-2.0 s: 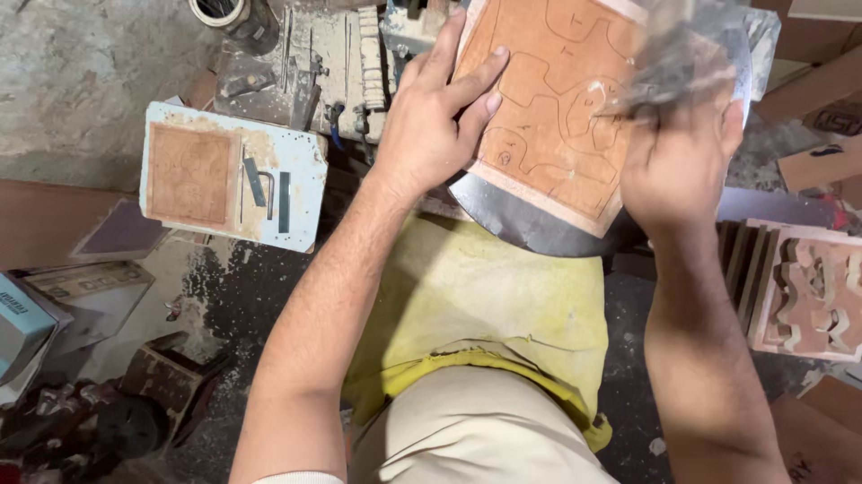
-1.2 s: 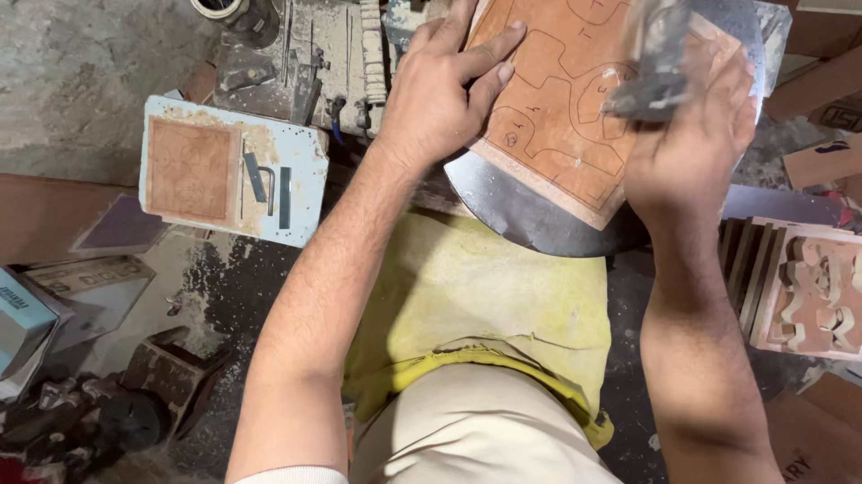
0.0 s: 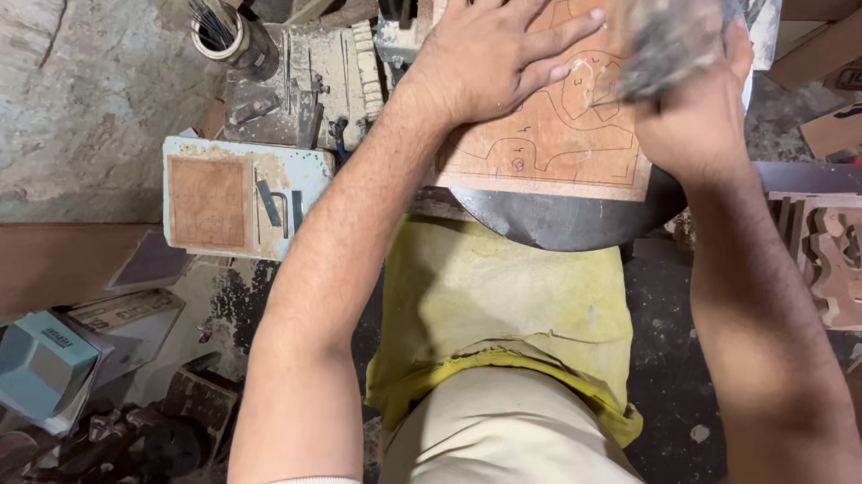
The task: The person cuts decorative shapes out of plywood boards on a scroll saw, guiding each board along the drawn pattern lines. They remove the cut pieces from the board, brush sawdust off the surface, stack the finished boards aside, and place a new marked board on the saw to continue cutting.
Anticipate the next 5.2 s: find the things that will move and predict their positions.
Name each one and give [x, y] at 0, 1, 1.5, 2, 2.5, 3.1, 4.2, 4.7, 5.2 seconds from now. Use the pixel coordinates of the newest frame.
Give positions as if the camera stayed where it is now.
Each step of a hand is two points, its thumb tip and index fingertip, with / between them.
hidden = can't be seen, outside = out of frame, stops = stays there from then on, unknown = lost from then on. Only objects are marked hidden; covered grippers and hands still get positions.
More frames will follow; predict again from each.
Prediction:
plywood board with drawn pattern: [559, 81] [555, 98] [552, 109] [555, 118] [561, 115] [568, 118] [567, 135] [571, 138] [584, 138]
left hand: [565, 70]/[596, 14] [542, 80]/[553, 23] [532, 97]/[533, 41] [534, 90]/[534, 33] [540, 85]/[546, 27] [536, 91]/[541, 30] [547, 88]/[571, 42] [549, 93]/[582, 52] [551, 108]/[566, 57]
right hand: [635, 97]/[633, 61] [623, 190]/[650, 96] [647, 173]/[650, 104] [650, 160]/[658, 92] [650, 149]/[652, 72] [595, 175]/[664, 117] [635, 138]/[652, 81] [641, 139]/[649, 92] [641, 157]/[659, 122]

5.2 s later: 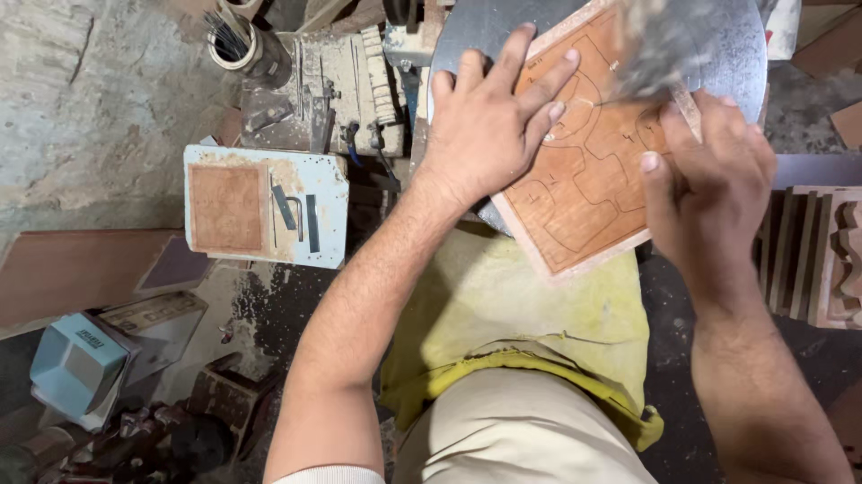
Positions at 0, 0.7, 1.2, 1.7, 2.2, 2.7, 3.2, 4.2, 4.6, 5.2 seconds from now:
plywood board with drawn pattern: [590, 137] [599, 138] [603, 134] [612, 130] [618, 124] [625, 124] [628, 120] [626, 109] [625, 105] [624, 98]
left hand: [555, 108]/[569, 57] [558, 113]/[574, 60] [560, 107]/[575, 49] [559, 100]/[576, 45] [559, 106]/[571, 47] [559, 121]/[582, 75] [561, 119]/[583, 70] [568, 121]/[579, 63] [569, 119]/[579, 61] [569, 109]/[578, 52]
right hand: [649, 155]/[666, 119] [665, 139]/[675, 93] [670, 133]/[678, 93] [677, 143]/[694, 99] [632, 152]/[675, 104] [651, 139]/[676, 78] [664, 120]/[674, 74] [668, 82]/[669, 71] [688, 79]/[668, 67] [697, 71]/[673, 54]

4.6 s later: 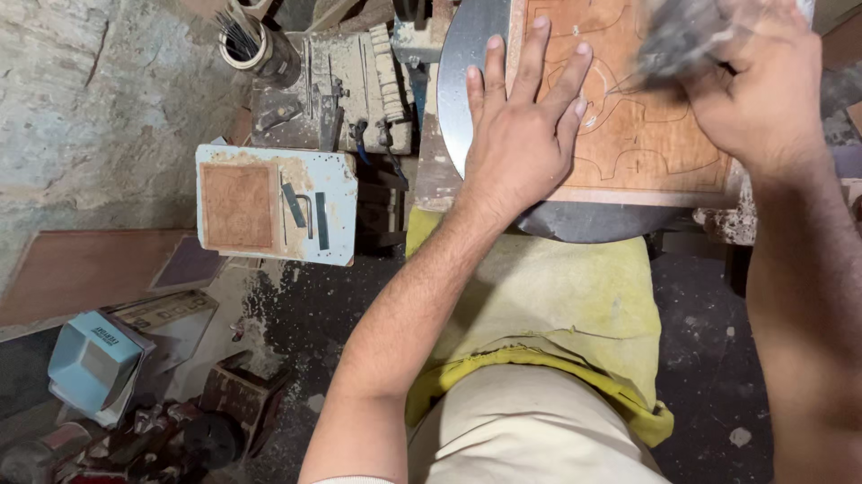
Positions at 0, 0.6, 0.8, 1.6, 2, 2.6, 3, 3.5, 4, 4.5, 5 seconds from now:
plywood board with drawn pattern: [637, 94] [636, 87] [635, 84] [625, 79] [623, 81] [615, 83] [612, 80] [608, 74] [621, 66] [620, 60] [628, 65]
left hand: [580, 110]/[589, 51] [579, 99]/[589, 42] [583, 97]/[592, 39] [584, 104]/[589, 59] [581, 106]/[590, 61] [581, 111]/[585, 62] [580, 108]/[585, 60] [579, 104]/[587, 56] [576, 100]/[587, 51] [569, 103]/[589, 51] [580, 64]/outside
right hand: [702, 67]/[681, 54] [710, 59]/[686, 42] [718, 66]/[700, 44] [622, 191]/[709, 110] [651, 185]/[706, 83] [673, 160]/[699, 65] [671, 161]/[707, 56] [676, 159]/[719, 58] [769, 38]/[729, 10] [830, 16]/outside [648, 174]/[714, 35]

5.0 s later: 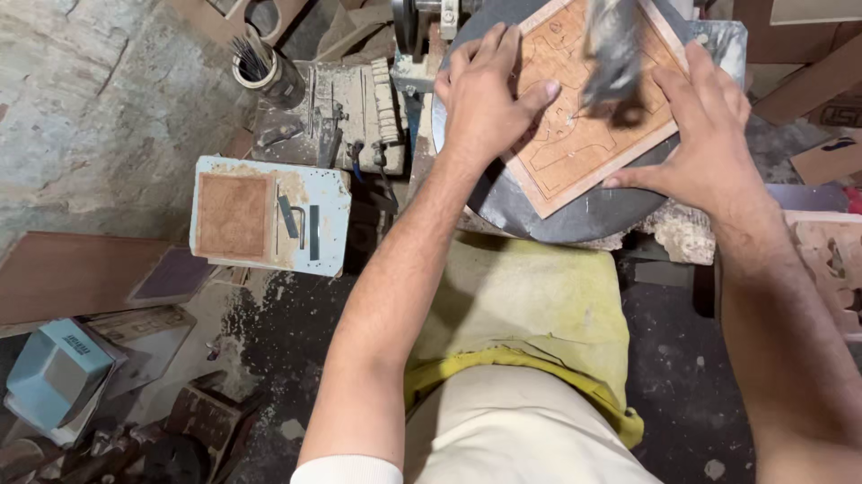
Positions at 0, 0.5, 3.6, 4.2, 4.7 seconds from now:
plywood board with drawn pattern: [593, 97] [589, 96] [565, 103] stops
small plywood cutout piece: hidden [568, 101] [313, 244] stops
metal scroll saw upper arm with blade clamp: [613, 70] [613, 70] [611, 78] [621, 52] [650, 26]
left hand: [553, 92]/[514, 29] [540, 87]/[533, 14] [517, 154]/[507, 113] [592, 100]/[580, 98] [537, 107]/[529, 77]
right hand: [611, 188]/[660, 74] [602, 188]/[660, 79] [670, 61]/[664, 41] [632, 62]/[661, 9] [722, 108]/[695, 86]

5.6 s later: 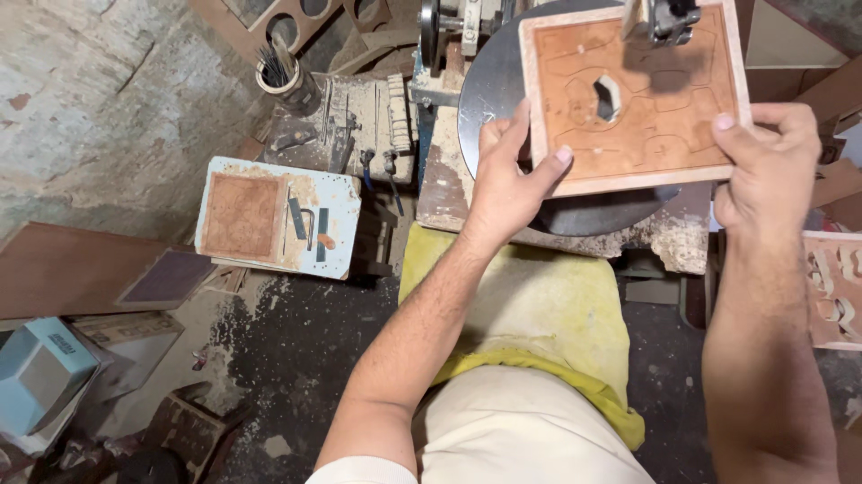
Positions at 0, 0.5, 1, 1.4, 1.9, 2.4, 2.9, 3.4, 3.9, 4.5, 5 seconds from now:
plywood board with drawn pattern: [633, 97] [677, 78] [690, 84] [680, 88] [677, 89] [676, 89] [630, 110] stops
metal scroll saw upper arm with blade clamp: [667, 19] [667, 19] [667, 19] [667, 19] [667, 19] [667, 19] [667, 19] [667, 19] [662, 73] [647, 65] [647, 60]
left hand: [570, 156]/[532, 96] [580, 88]/[618, 96] [593, 93]/[614, 97] [595, 95]/[612, 102] [595, 93]/[614, 101] [591, 93]/[609, 102] [566, 126]/[560, 127] [585, 128]/[564, 80] [604, 114]/[598, 59] [617, 106]/[616, 75] [574, 103]/[579, 46]
right hand: [724, 120]/[748, 110] [779, 110]/[783, 106] [780, 118]/[785, 111] [774, 121]/[785, 115] [773, 116]/[780, 108] [768, 116]/[780, 112] [709, 133]/[724, 134] [725, 73]/[736, 63] [692, 44]/[702, 41] [650, 118]/[641, 105] [687, 22]/[693, 12]

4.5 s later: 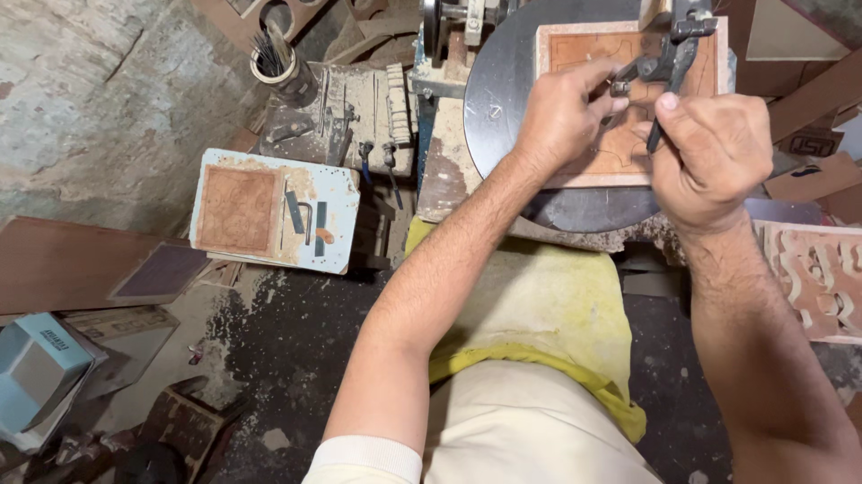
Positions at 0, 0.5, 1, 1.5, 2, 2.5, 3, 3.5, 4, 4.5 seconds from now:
plywood board with drawn pattern: [630, 104] [635, 107] [622, 90] [641, 86] [638, 84] [640, 85] [640, 86] [640, 84] [641, 82] [633, 79]
left hand: [626, 101]/[626, 68] [581, 97]/[588, 37] [559, 110]/[537, 51] [571, 89]/[576, 42] [573, 87]/[575, 43] [574, 86]/[576, 41] [576, 87]/[576, 40] [574, 89]/[575, 41] [572, 89]/[571, 41] [567, 91]/[562, 42]
right hand: [665, 115]/[658, 102] [708, 15]/[716, 4] [802, 2]/[779, 17] [649, 132]/[700, 90] [723, 130]/[728, 114] [578, 191]/[650, 134] [579, 193]/[648, 136] [581, 194]/[648, 136] [586, 189]/[647, 139] [590, 182]/[651, 126]

